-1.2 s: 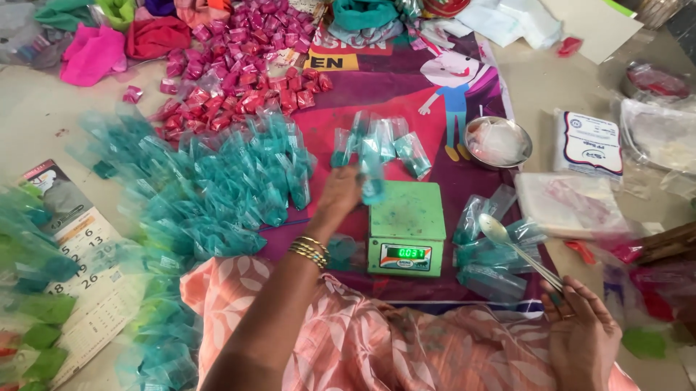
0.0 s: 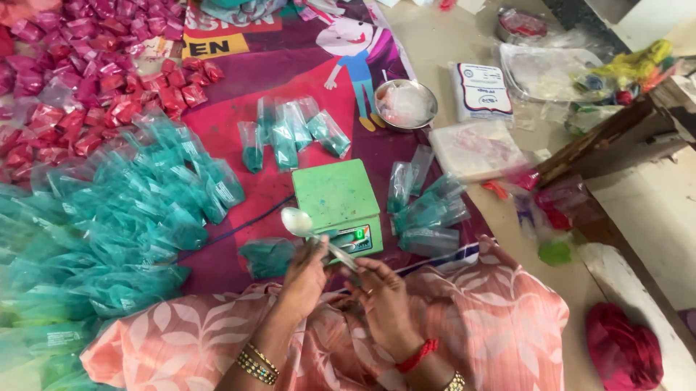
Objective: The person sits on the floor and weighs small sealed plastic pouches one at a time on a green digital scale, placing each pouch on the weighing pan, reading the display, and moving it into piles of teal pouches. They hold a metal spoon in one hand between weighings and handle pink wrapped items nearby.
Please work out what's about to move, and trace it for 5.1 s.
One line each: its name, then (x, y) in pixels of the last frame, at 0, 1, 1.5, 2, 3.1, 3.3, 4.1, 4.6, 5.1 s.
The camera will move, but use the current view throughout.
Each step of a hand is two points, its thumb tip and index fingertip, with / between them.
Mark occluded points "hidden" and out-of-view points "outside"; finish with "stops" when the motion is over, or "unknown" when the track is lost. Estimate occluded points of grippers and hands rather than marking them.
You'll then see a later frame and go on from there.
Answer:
metal spoon: (323, 242) (284, 221) (289, 219) (292, 218) (290, 221) (292, 221) (294, 232) (300, 232) (297, 237)
bunch of teal pouches: (427, 211) (421, 190) (412, 184) (410, 175) (401, 148) (392, 139) (359, 103) (356, 101) (340, 70)
left hand: (322, 239)/(330, 239) (288, 219)/(296, 220) (293, 216)/(302, 217) (295, 214)/(304, 216) (292, 216)/(301, 217) (294, 216)/(303, 218) (296, 227)/(305, 228) (301, 227)/(312, 230) (304, 241)/(311, 237)
right hand: (368, 268)/(361, 262) (421, 195)/(470, 186) (417, 184)/(432, 176) (425, 175)/(427, 172) (387, 177)/(421, 166) (383, 172)/(406, 153) (357, 130)/(366, 115) (357, 159)/(383, 127) (336, 116)/(353, 98)

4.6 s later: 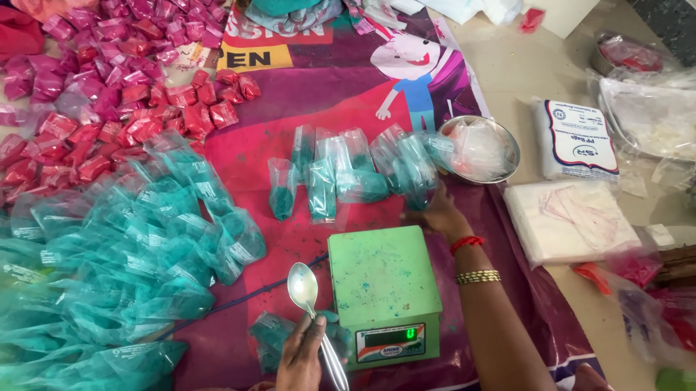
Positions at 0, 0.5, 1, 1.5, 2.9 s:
metal spoon: (316, 324) (312, 328) (305, 331) (304, 334) (305, 327)
bunch of teal pouches: (411, 162) (392, 116) (386, 119) stops
steel bowl with plastic bags: (480, 150) (480, 150) (480, 150) (480, 150) (411, 141)
left hand: (318, 319)/(333, 320) (321, 336)/(331, 328) (312, 332)/(325, 327) (310, 342)/(321, 336) (307, 327)/(321, 318)
right hand: (403, 215)/(442, 174) (383, 156)/(407, 133) (406, 166)/(399, 158) outside/(327, 377) (429, 166)/(431, 163)

